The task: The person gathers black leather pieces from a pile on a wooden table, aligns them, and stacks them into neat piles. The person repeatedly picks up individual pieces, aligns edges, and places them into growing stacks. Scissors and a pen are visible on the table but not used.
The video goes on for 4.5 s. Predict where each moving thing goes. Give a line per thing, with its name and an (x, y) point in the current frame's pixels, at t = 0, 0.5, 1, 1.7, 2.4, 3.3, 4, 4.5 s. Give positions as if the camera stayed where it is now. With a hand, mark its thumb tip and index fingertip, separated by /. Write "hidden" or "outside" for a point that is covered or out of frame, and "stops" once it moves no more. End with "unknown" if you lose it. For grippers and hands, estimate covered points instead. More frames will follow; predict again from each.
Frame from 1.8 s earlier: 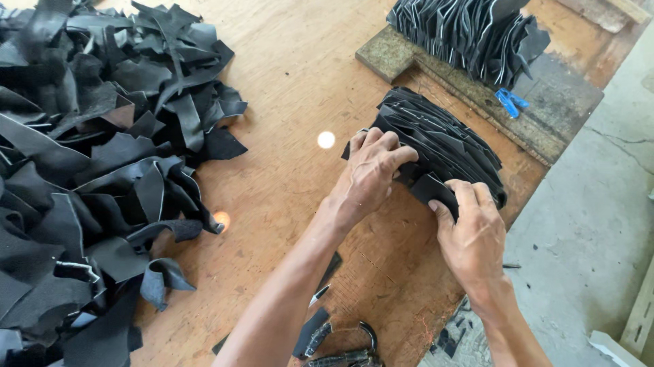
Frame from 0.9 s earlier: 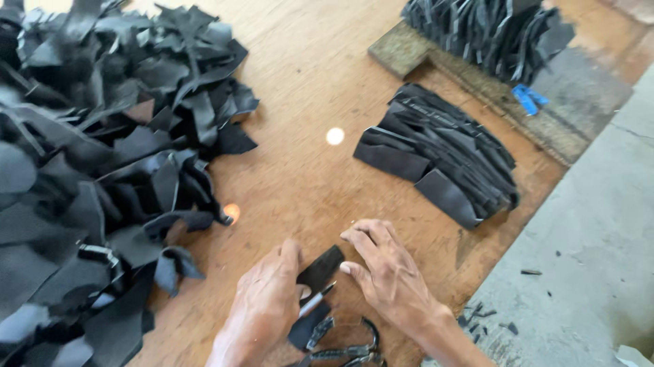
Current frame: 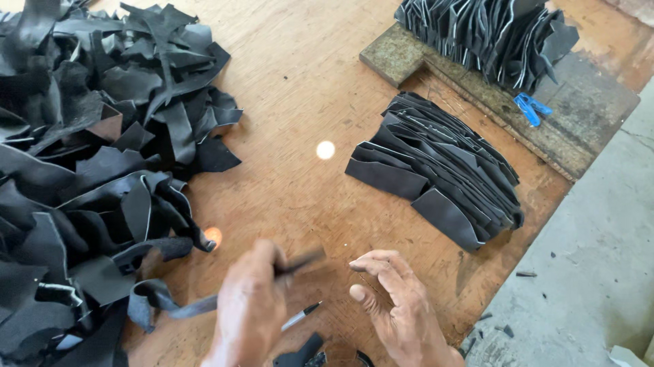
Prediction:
long dark rectangular strip: (255, 285) (396, 195) (419, 214) stops
scissors with wrapped handles: (327, 361) (327, 361) (327, 361) outside (337, 287) (312, 320) stops
small black paddle-shaped template: (300, 352) (300, 352) (300, 352) (300, 352) (300, 352) outside outside outside
left hand: (291, 275)/(282, 250) (362, 232)/(325, 186) (159, 323)/(212, 265) outside outside outside outside outside
right hand: (349, 288)/(353, 264) (439, 228)/(424, 200) outside/(311, 336) outside (381, 301)/(373, 272) outside/(310, 358) outside outside/(268, 359)

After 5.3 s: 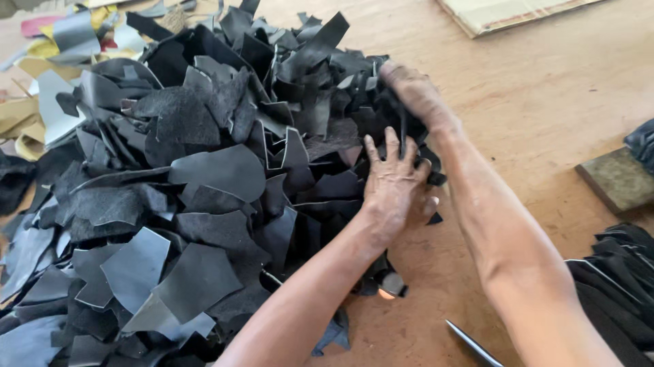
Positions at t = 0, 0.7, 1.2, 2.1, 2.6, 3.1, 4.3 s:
heap of black leather scraps: (209, 194) (161, 238) (145, 271) (101, 301) (100, 285) (80, 331) outside
left hand: (433, 205)/(428, 159) (341, 322)/(345, 275) outside/(320, 360) outside outside outside outside
right hand: (367, 39)/(369, 29) (325, 163)/(343, 139) (329, 228)/(346, 195) outside/(352, 325) (274, 330)/(318, 277) outside outside

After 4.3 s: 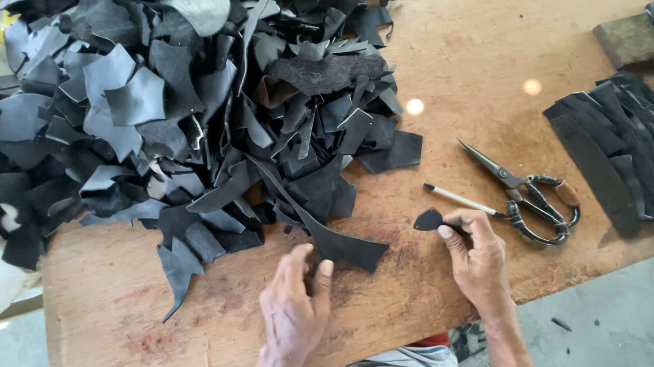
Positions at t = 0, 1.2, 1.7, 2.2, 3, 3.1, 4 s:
small black paddle-shaped template: (431, 220) (478, 198) (480, 200) (462, 206) (375, 271) (354, 279) (425, 230)
black leather scrap with long thin tail: (335, 243) (325, 240) (372, 243) (358, 247) (344, 283) (344, 283) (381, 278)
left hand: (327, 265)/(309, 249) (371, 294)/(397, 256) (351, 242)/(346, 222) (331, 264)/(321, 263) (307, 277)/(297, 270) (299, 277)/(292, 268) (366, 271)/(368, 254)
right hand: (438, 227)/(447, 215) (478, 205)/(484, 199) (484, 205)/(489, 199) (473, 210)/(478, 200) (406, 267)/(400, 253) (381, 270)/(379, 254) (449, 235)/(447, 227)

